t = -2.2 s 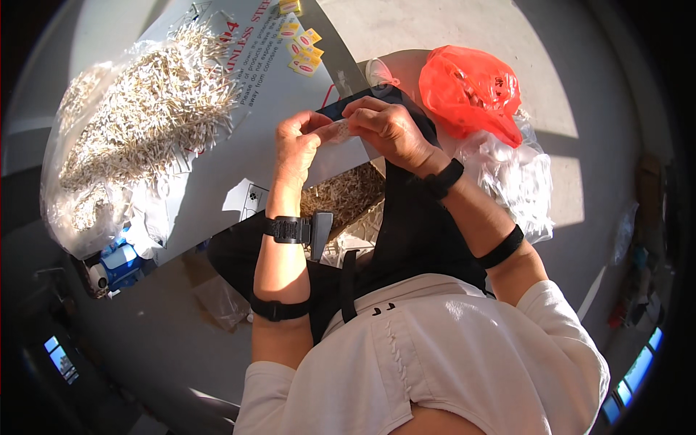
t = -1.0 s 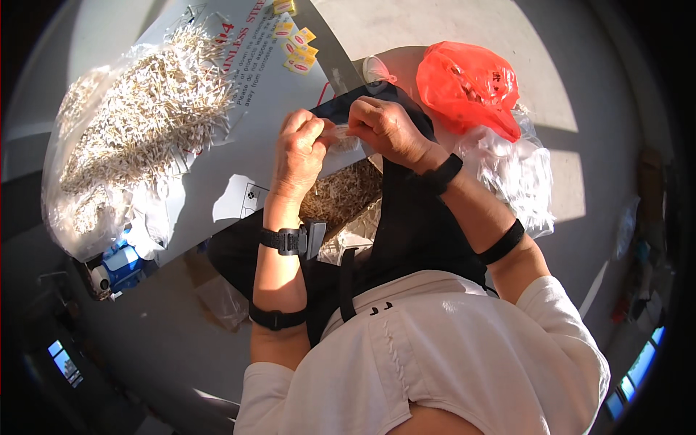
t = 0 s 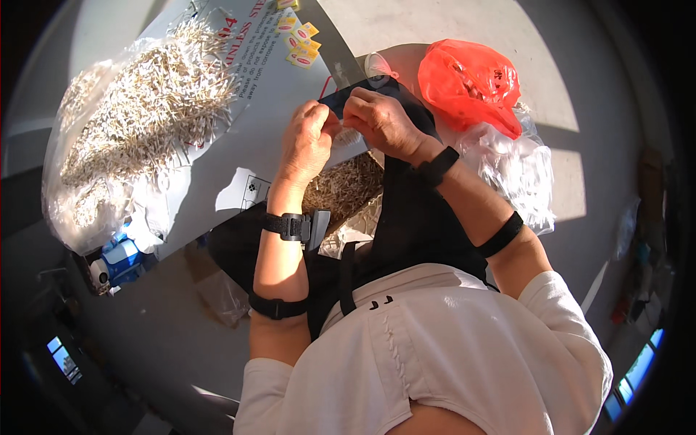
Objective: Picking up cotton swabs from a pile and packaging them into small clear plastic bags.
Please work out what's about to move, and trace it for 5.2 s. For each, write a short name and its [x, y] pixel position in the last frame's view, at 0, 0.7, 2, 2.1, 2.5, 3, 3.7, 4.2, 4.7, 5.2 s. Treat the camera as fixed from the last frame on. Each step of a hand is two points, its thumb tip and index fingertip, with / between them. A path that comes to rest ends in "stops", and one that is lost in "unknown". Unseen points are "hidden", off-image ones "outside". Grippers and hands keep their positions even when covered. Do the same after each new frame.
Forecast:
left hand: [327, 129]/[329, 121] [342, 140]/[335, 130] [329, 131]/[329, 127] [328, 132]/[326, 127] [323, 130]/[322, 126] [317, 137]/[315, 137] [339, 135]/[341, 126] [337, 133]/[339, 125] [332, 135]/[337, 127] [309, 139]/[302, 141]
right hand: [348, 122]/[354, 118] [349, 136]/[345, 125] [345, 129]/[350, 122] [346, 132]/[352, 124] [359, 123]/[359, 117] [359, 132]/[358, 117] [350, 136]/[346, 125] [353, 135]/[346, 124] [350, 129]/[351, 122] [360, 131]/[361, 124]

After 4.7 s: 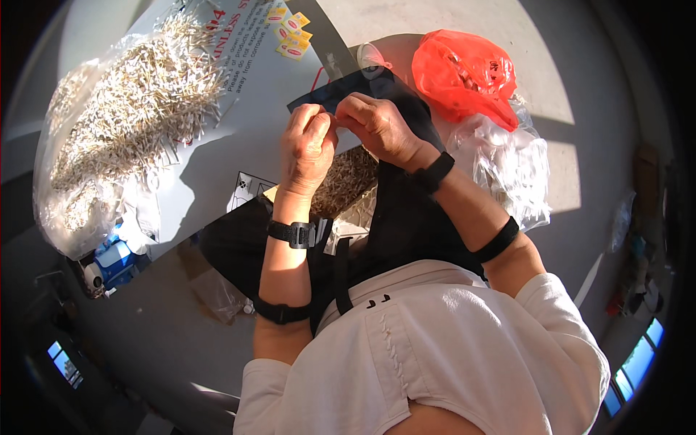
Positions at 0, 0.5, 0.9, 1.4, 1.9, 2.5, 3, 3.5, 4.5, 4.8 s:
small clear bag of cotton swabs: [335, 126] [329, 125] [308, 144] [326, 227] [332, 255] [334, 244] [337, 237] [342, 215] [317, 142] [314, 142]
left hand: [325, 128]/[329, 120] [300, 133]/[294, 135] [306, 138]/[304, 131] [356, 236]/[323, 214] [373, 262]/[342, 243] [348, 252]/[316, 234] [351, 239]/[330, 233] [355, 220]/[341, 213] [303, 151]/[305, 136] [304, 149]/[303, 132]
right hand: [343, 122]/[344, 115] [353, 124]/[355, 117] [344, 165]/[347, 124] [342, 229]/[333, 200] [345, 257]/[335, 230] [346, 244]/[342, 217] [345, 245]/[342, 223] [343, 221]/[341, 198] [328, 146]/[313, 132] [326, 146]/[310, 133]

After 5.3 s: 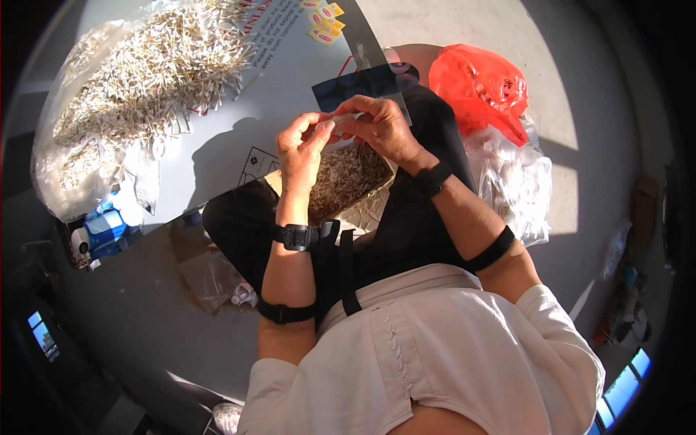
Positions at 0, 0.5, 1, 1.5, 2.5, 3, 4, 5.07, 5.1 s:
small clear bag of cotton swabs: [340, 125] [338, 128] [342, 125] [341, 120] [330, 132] [319, 136] [329, 165] [327, 127] [327, 126]
left hand: [330, 124]/[333, 118] [331, 122]/[331, 122] [332, 127]/[330, 116] [330, 125]/[333, 115] [332, 145]/[320, 126] [311, 149]/[301, 140] [328, 176]/[312, 158] [315, 134]/[304, 105] [318, 128]/[303, 101]
right hand: [338, 126]/[335, 118] [342, 122]/[337, 117] [352, 129]/[345, 114] [351, 126]/[348, 111] [345, 139]/[344, 125] [339, 155]/[331, 134] [345, 181]/[338, 152] [328, 121]/[329, 105] [326, 113]/[327, 100]

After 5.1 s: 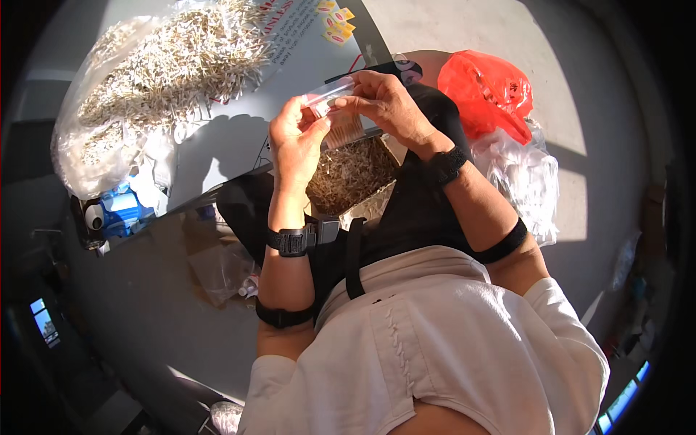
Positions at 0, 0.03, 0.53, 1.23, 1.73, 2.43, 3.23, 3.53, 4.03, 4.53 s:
small clear bag of cotton swabs: [338, 112] [338, 112] [338, 114] [339, 117] [339, 122] [323, 122] [321, 113] [321, 110] [325, 104] [330, 102]
left hand: [328, 118]/[318, 93] [330, 113]/[318, 90] [321, 112]/[312, 98] [315, 120]/[311, 122] [315, 125]/[316, 126] [301, 127]/[299, 124] [296, 125]/[291, 113] [300, 125]/[295, 115] [297, 109]/[298, 114] [317, 102]/[320, 117]
right hand: [338, 105]/[341, 94] [338, 99]/[339, 91] [349, 122]/[343, 108] [348, 138]/[345, 97] [357, 122]/[344, 102] [339, 126]/[326, 105] [339, 126]/[328, 96] [335, 119]/[331, 96] [344, 100]/[341, 86] [358, 76]/[344, 100]

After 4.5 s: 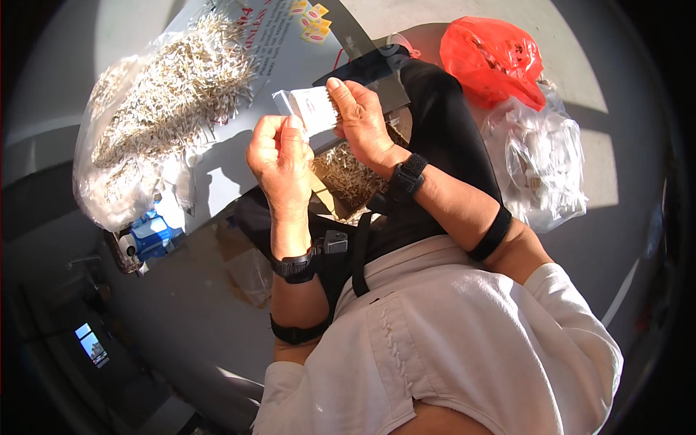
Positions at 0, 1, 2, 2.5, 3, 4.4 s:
left hand: [293, 116]/[301, 130] [301, 123]/[298, 130] [310, 126]/[292, 115] [292, 122]/[279, 118] [283, 125]/[278, 125] [284, 130]/[279, 127]
right hand: [334, 77]/[327, 104] [335, 85]/[320, 113] [343, 85]/[336, 109] [322, 119]/[316, 112] [318, 115]/[312, 107] [313, 119]/[306, 108]

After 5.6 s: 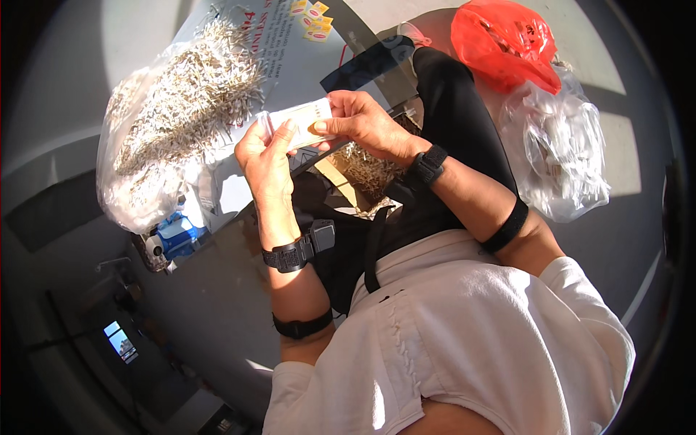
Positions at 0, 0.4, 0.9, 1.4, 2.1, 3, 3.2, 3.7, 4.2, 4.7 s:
small clear bag of cotton swabs: [297, 123] [297, 123] [302, 111] [311, 133] [310, 137] [315, 117] [314, 117] [318, 119] [339, 109] [345, 110]
left hand: [292, 119]/[289, 116] [278, 115]/[278, 113] [292, 119]/[288, 113] [336, 140]/[305, 116] [326, 145]/[299, 128] [313, 135]/[299, 136] [310, 133]/[298, 135] [301, 117]/[307, 122] [325, 109]/[325, 112] [331, 108]/[331, 107]
right hand: [314, 123]/[308, 117] [314, 136]/[307, 116] [319, 125]/[316, 105] [326, 129]/[318, 117] [321, 135]/[312, 124] [332, 130]/[316, 107] [332, 124]/[318, 109] [332, 97]/[328, 104] [340, 105]/[339, 101] [340, 104]/[340, 100]

